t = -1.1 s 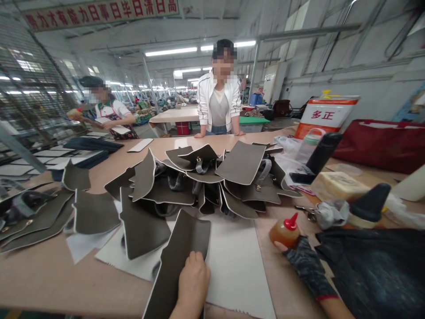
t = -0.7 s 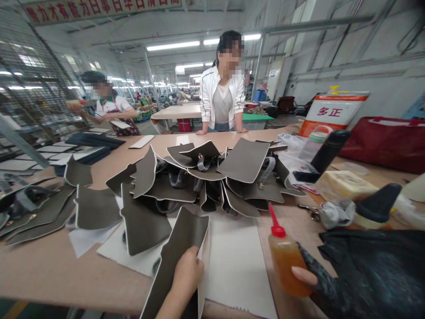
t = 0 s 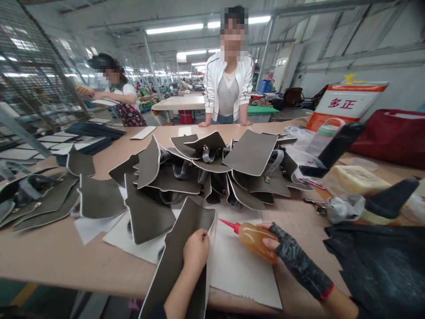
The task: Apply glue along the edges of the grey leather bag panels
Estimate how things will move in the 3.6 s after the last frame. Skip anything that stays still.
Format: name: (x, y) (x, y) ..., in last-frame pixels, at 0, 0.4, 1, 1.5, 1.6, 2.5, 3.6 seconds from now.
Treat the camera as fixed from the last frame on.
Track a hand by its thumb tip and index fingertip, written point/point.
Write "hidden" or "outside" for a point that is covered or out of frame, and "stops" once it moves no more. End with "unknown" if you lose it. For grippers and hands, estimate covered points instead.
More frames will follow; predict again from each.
amber glue bottle with red nozzle: (257, 240) (247, 235) (245, 228) (246, 231) (245, 228) (247, 247) (253, 290)
right hand: (264, 239)/(258, 229) (254, 234)/(249, 223) (251, 225)/(246, 218) (252, 226)/(247, 218) (251, 225)/(246, 216) (254, 242)/(247, 234) (261, 282)/(249, 271)

